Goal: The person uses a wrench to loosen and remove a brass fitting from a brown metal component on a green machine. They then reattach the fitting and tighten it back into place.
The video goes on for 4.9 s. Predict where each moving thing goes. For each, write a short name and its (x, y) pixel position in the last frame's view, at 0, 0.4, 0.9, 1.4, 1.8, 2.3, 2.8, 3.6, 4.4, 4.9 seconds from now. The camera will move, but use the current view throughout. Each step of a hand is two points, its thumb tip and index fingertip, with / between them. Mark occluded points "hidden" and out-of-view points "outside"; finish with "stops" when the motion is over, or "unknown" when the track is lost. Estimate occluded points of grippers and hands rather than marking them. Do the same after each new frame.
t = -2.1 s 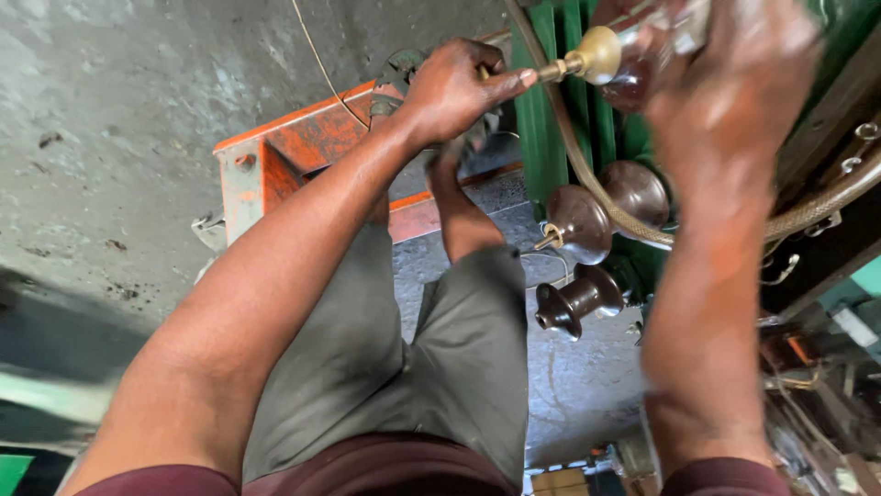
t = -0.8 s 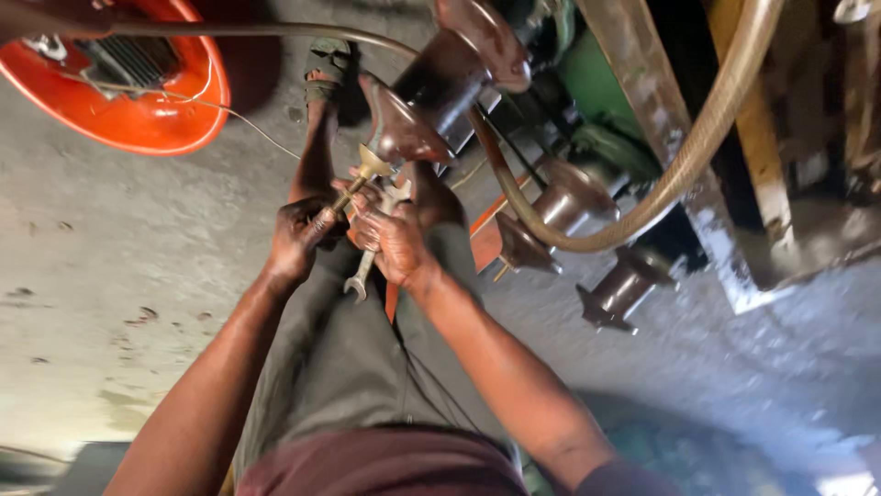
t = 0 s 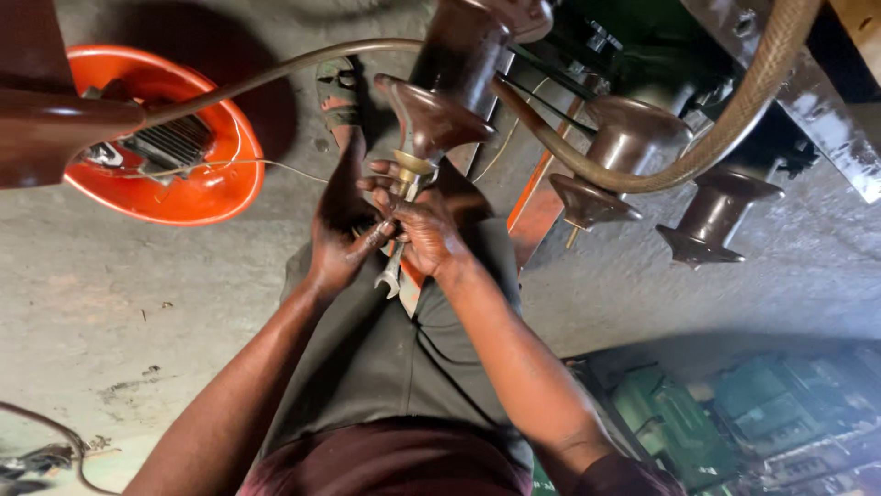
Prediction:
silver double open-ended wrench: (403, 237) (399, 234) (404, 242) (408, 245) (406, 244) (420, 246) (410, 245) (425, 242) (423, 242) (418, 248)
right hand: (389, 197)/(383, 170) (373, 198)/(383, 184) (381, 207)/(382, 189) (393, 211)/(380, 189) (385, 212)/(373, 192) (395, 211)/(380, 193) (379, 212)/(378, 197) (410, 206)/(397, 194) (412, 195)/(405, 193) (409, 214)/(395, 202)

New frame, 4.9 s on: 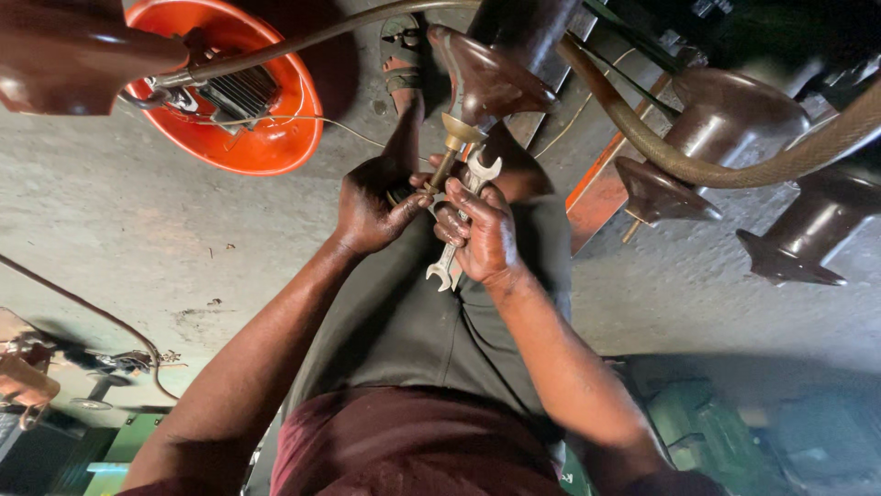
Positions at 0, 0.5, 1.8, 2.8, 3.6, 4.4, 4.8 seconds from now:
silver double open-ended wrench: (461, 220) (468, 217) (462, 205) (470, 213) (462, 202) stops
left hand: (433, 200)/(413, 185) (432, 202)/(406, 190) (429, 197)/(400, 190) (438, 174)/(418, 173) (428, 107)/(441, 118) (462, 140)/(461, 128) (459, 144)/(458, 138)
right hand: (456, 183)/(443, 169) (457, 176)/(456, 170) (419, 208)/(424, 199) (472, 164)/(465, 179) (453, 165)/(448, 150) (434, 166)/(448, 151) (438, 169)/(450, 148)

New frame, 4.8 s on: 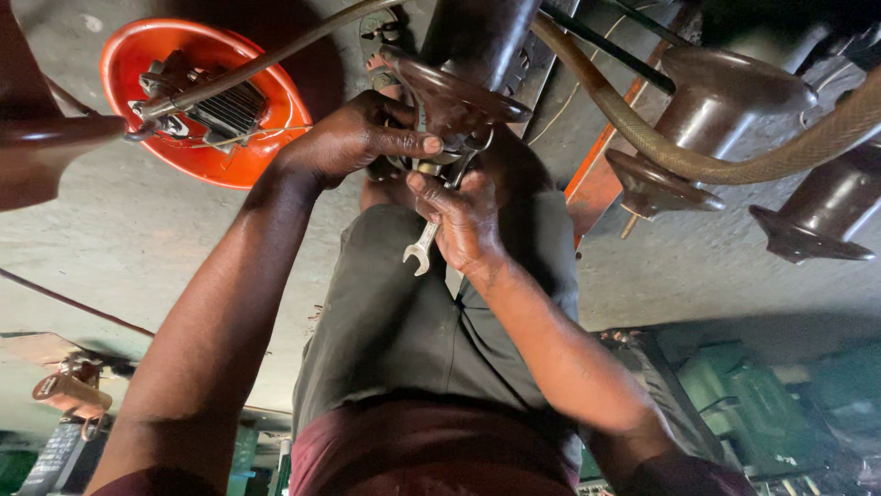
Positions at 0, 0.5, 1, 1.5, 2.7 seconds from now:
silver double open-ended wrench: (443, 207) (441, 206) (444, 212) (453, 226) (489, 319)
conical brass cap fitting: (436, 157) (434, 165) (433, 176) (428, 193) (454, 371)
left hand: (435, 151)/(436, 141) (431, 159)/(434, 142) (428, 170)/(437, 163) (428, 191)/(437, 181) (426, 368)/(456, 320)
right hand: (418, 178)/(429, 153) (401, 180)/(416, 164) (402, 196)/(429, 160) (443, 196)/(436, 189) (485, 343)/(454, 307)

